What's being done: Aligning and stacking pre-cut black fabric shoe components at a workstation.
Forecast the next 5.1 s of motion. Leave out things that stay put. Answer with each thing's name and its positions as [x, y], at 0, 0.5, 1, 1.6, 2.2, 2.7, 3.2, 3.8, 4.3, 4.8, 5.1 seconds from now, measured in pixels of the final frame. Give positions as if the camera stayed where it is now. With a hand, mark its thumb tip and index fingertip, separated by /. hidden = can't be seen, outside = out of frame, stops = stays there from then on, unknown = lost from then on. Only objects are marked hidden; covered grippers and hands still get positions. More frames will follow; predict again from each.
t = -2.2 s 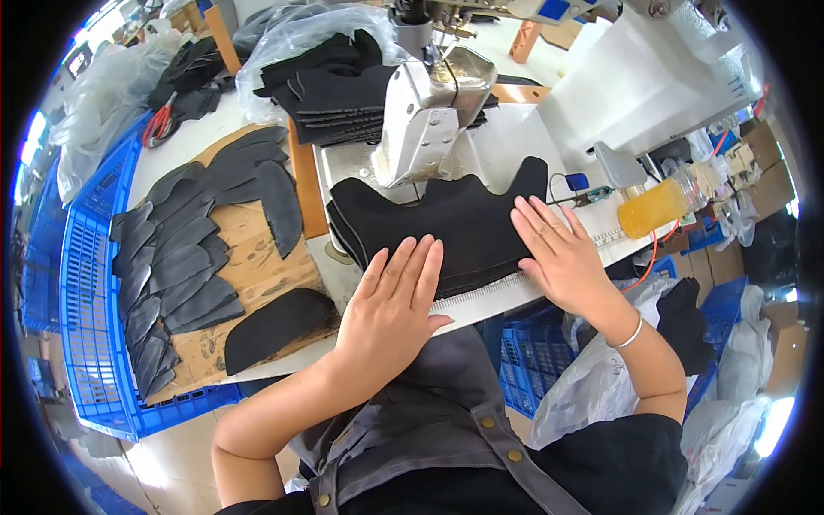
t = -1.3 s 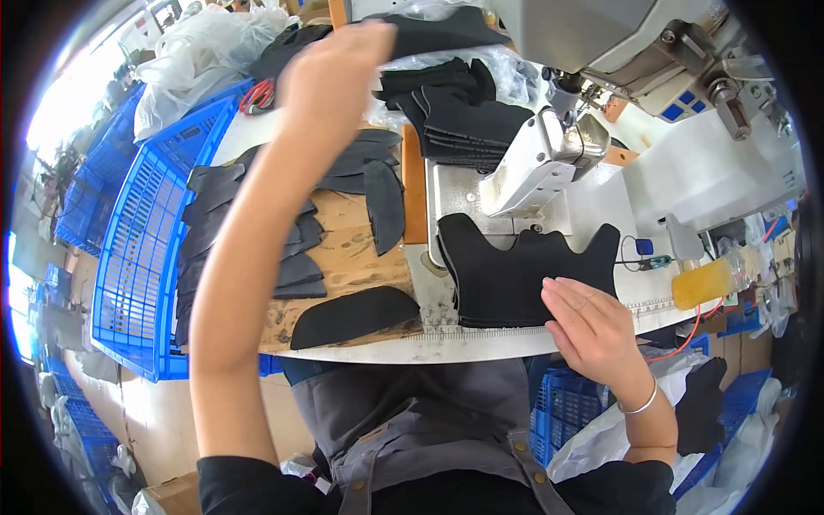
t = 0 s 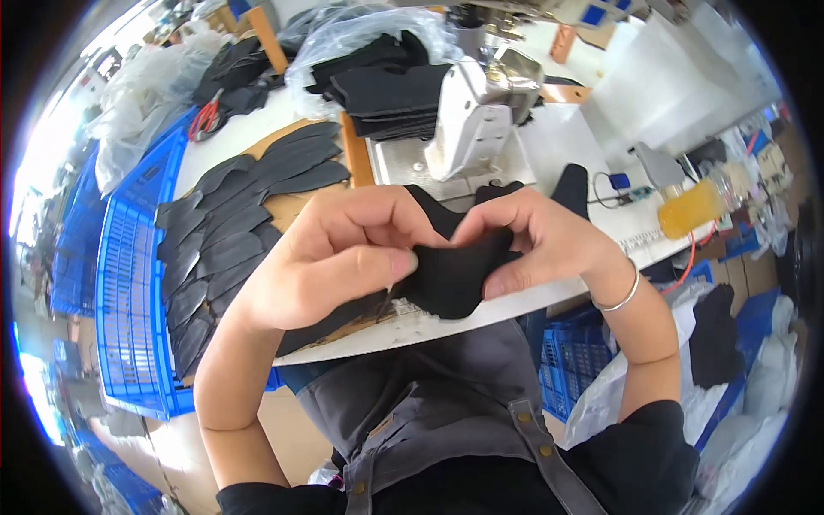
large black notched fabric panel: [492, 206] [492, 206] [492, 206] [492, 206] [492, 206] [492, 206] [492, 206] [492, 206] [492, 206] [268, 131] [388, 40]
small curved dark fabric piece: [453, 270] [512, 250] [506, 248] [506, 249] [501, 254] [495, 256] [526, 247] [523, 244] [509, 253] hidden hidden
left hand: [400, 261]/[425, 254] [500, 266]/[467, 256] [493, 271]/[461, 256] [490, 275]/[459, 253] [480, 272]/[445, 255] [476, 284]/[458, 253] [504, 322]/[525, 262] [506, 320]/[525, 259] [492, 301]/[471, 241] [213, 173]/[228, 119] [364, 67]/[385, 37]
right hand: [483, 298]/[448, 241] [532, 267]/[531, 240] [525, 268]/[529, 233] [525, 274]/[533, 234] [527, 276]/[537, 234] [527, 275]/[539, 239] [559, 248]/[573, 246] [564, 255]/[575, 229] [567, 256]/[555, 222] [556, 254]/[537, 233] [529, 284]/[509, 267]

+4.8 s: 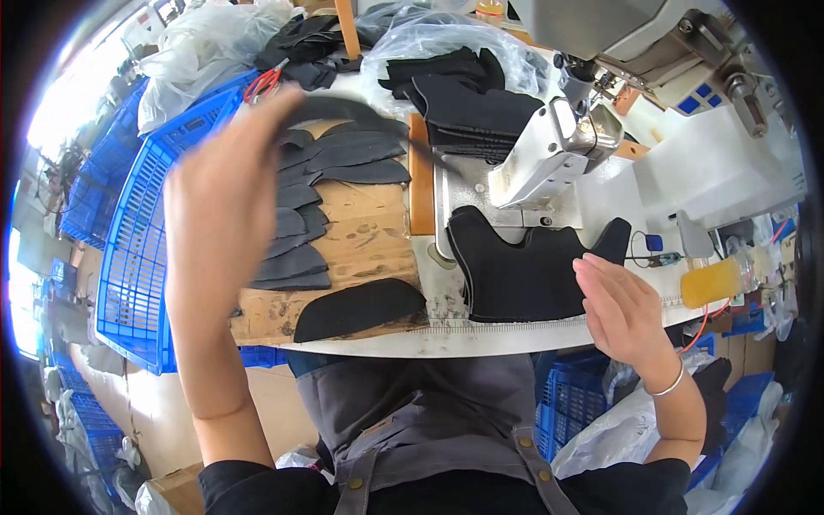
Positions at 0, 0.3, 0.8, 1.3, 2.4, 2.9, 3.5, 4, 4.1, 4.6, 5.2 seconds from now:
large black notched fabric panel: [354, 116] [475, 56] [469, 104] stops
small curved dark fabric piece: [366, 174] [366, 174] [366, 174] [366, 174] [327, 168] [330, 164] [346, 186] [366, 191] stops
small curved dark fabric piece: hidden hidden [380, 130] [362, 124] [339, 120] [296, 120] [294, 86] [327, 142] [330, 136] [338, 154] [369, 210]
left hand: [283, 143]/[312, 92] [444, 76]/[471, 52] [374, 165]/[375, 146] [351, 132]/[349, 126] [337, 118]/[334, 122] [277, 109]/[282, 113] [278, 83]/[285, 87] [329, 130]/[326, 129] [318, 133]/[321, 129] [299, 160]/[294, 157] [298, 149]/[294, 139]
right hand: [588, 298]/[578, 275] [556, 321]/[543, 301] [556, 316]/[544, 298] [469, 263]/[451, 231] [356, 185]/[347, 169] [362, 193]/[363, 180] [373, 195]/[374, 184] [343, 124]/[301, 93] [343, 124]/[306, 98] [377, 141]/[375, 142] [418, 193]/[403, 184]

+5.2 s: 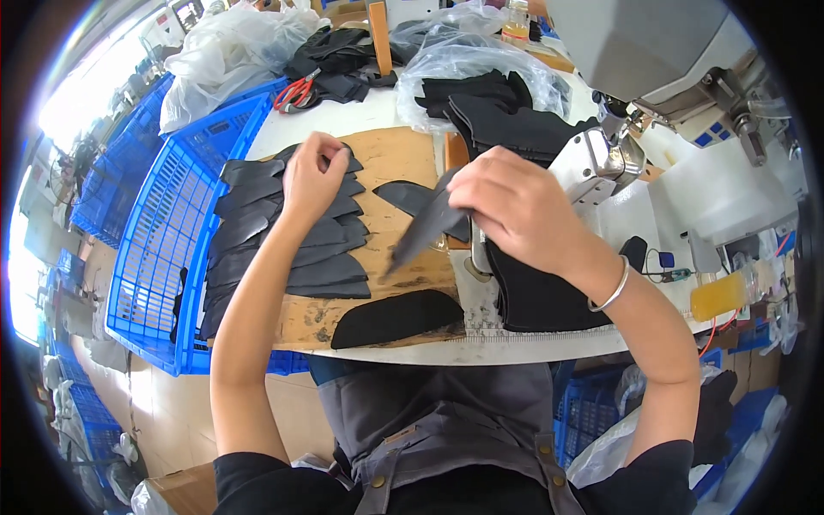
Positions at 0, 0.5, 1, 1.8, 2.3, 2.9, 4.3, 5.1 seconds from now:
small curved dark fabric piece: [429, 221] [511, 293] [494, 284] [648, 319] [523, 343] [588, 317] [577, 298] [570, 303]
small curved dark fabric piece: [425, 225] [470, 288] [461, 288] [410, 256] [423, 251] stops
small curved dark fabric piece: [421, 228] [436, 291] [437, 280] [388, 247] [398, 239] stops
left hand: [345, 158]/[340, 147] [453, 260]/[464, 252] [477, 251]/[480, 251] [460, 215]/[426, 200] [506, 350]/[513, 369] [574, 335]/[555, 318] [569, 316]/[551, 296] [550, 310]/[531, 299]
right hand: [474, 209]/[464, 199] [539, 256]/[518, 233] [512, 265]/[521, 232] [687, 311]/[689, 303] [489, 418]/[489, 405] [594, 334]/[601, 316] [585, 325]/[596, 294] [585, 325]/[600, 293]

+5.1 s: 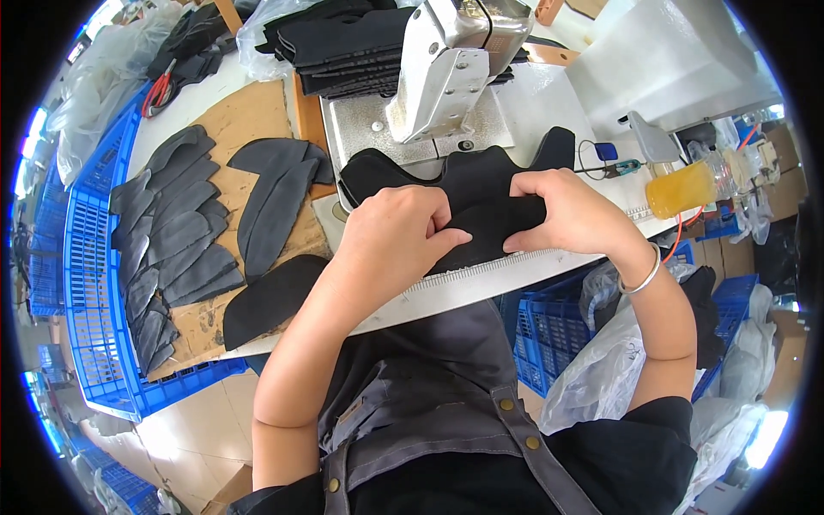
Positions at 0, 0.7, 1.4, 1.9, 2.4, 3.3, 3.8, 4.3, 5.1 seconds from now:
large black notched fabric panel: [470, 184] [470, 184] [470, 184] [470, 184] [226, 139] [348, 34] stops
small curved dark fabric piece: [482, 227] [518, 224] [523, 224] [481, 229] hidden hidden hidden hidden hidden
small curved dark fabric piece: [278, 216] [278, 216] [278, 216] [278, 216] [278, 216] [285, 190] [271, 239] [65, 257] [459, 229]
small curved dark fabric piece: [256, 209] [256, 209] [256, 209] [256, 209] [256, 209] [284, 185] [298, 173] [275, 201] [274, 205]
left hand: [458, 241]/[428, 232] [496, 283]/[511, 217] [495, 283]/[515, 218] [457, 277]/[429, 209] [163, 219]/[156, 141] [323, 180]/[303, 173] [294, 188]/[285, 188] [53, 277]/[54, 272] [423, 241]/[416, 222]
right hand: [512, 248]/[525, 204] [539, 213]/[558, 213] [541, 221]/[554, 196] [547, 225]/[536, 177] [537, 227]/[513, 195] [446, 230]/[417, 201] [332, 159]/[325, 156] [322, 161]/[327, 154] [487, 220]/[482, 200]

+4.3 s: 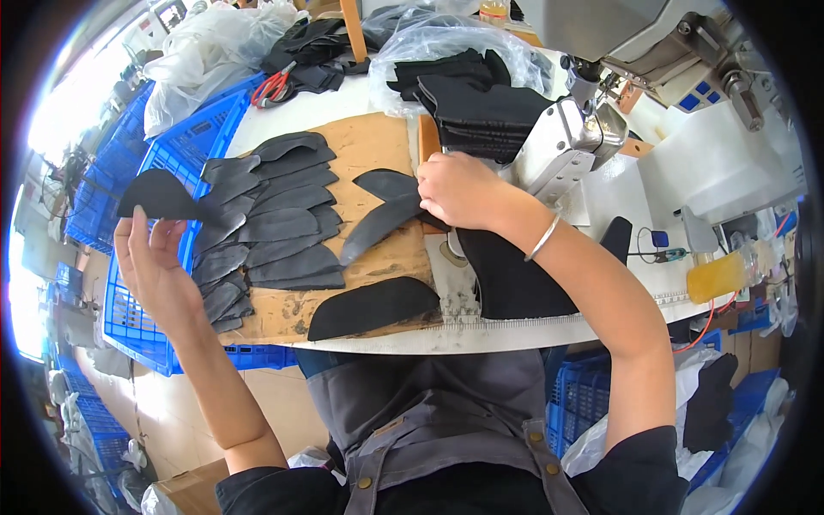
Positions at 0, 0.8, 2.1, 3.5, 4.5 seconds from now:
small curved dark fabric piece: [165, 197] [548, 283] [570, 288] [581, 289] [574, 286]
left hand: [147, 208]/[147, 205] [514, 288]/[510, 272] [551, 312]/[532, 280] [548, 338]/[567, 278] [549, 338]/[581, 291]
right hand: [430, 203]/[435, 198] [564, 282]/[561, 266] [573, 311]/[580, 278] [593, 290]/[604, 287] [589, 303]/[599, 264]

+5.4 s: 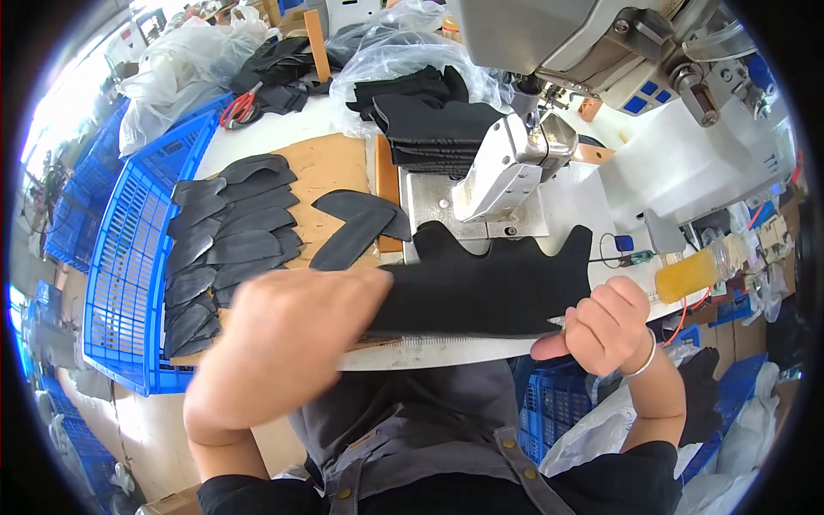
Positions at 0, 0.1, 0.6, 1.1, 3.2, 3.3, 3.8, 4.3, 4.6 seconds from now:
large black notched fabric panel: [457, 296] [356, 254] [439, 123] [430, 117] stops
small curved dark fabric piece: [353, 237] [353, 237] [353, 237] [341, 257] [515, 321] [536, 360] [528, 282] [523, 292] [522, 294]
left hand: [338, 313]/[367, 265] [246, 253]/[268, 212] [453, 126]/[471, 99] [389, 233]/[370, 202] [477, 325]/[472, 310] [495, 373]/[493, 356] [501, 293]/[480, 276] [500, 314]/[476, 287] [498, 315]/[476, 289]
right hand: [531, 338]/[589, 333] [537, 342]/[583, 335] [535, 364]/[554, 353] [432, 282]/[438, 261] [545, 341]/[536, 313] [551, 367]/[537, 348] [540, 298]/[542, 270] [535, 314]/[542, 281] [536, 315]/[540, 280]

